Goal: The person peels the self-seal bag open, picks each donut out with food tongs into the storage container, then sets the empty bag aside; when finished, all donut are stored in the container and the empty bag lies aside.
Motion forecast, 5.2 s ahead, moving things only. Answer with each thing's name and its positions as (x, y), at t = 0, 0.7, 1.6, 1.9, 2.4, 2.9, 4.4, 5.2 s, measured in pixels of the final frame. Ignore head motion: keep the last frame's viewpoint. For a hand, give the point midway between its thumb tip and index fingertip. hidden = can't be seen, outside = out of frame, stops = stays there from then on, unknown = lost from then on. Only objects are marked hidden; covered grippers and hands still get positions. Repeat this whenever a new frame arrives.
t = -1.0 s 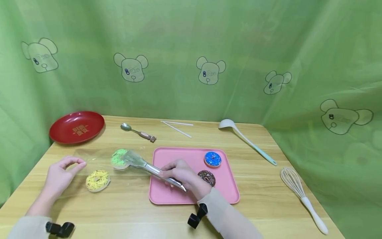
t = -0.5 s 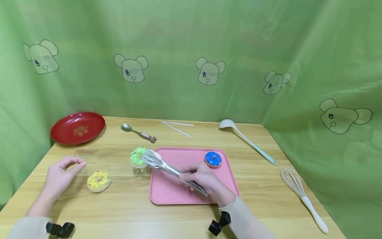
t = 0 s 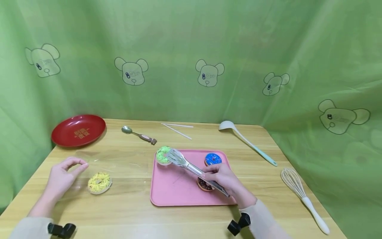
metal food tongs: (196, 171) (206, 171) (190, 168) (176, 172) (157, 175) (143, 181) (161, 175) (198, 182)
green frosted donut: (165, 156) (174, 161) stops
yellow frosted donut: (100, 183) (100, 183) (100, 183) (100, 183) (100, 183) (100, 183) (122, 168) (158, 173)
right hand: (210, 173) (219, 171) (204, 170) (191, 173) (172, 175) (158, 181) (176, 175) (212, 182)

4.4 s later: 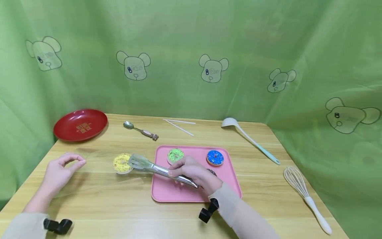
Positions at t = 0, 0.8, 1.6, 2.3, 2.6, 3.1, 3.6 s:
metal food tongs: (162, 172) (200, 180) (209, 188) (213, 186) (223, 181) (253, 175) (263, 174)
yellow frosted donut: (124, 164) (159, 170) (168, 180) stops
right hand: (177, 172) (214, 180) (224, 189) (226, 186) (237, 182) (265, 176) (277, 178)

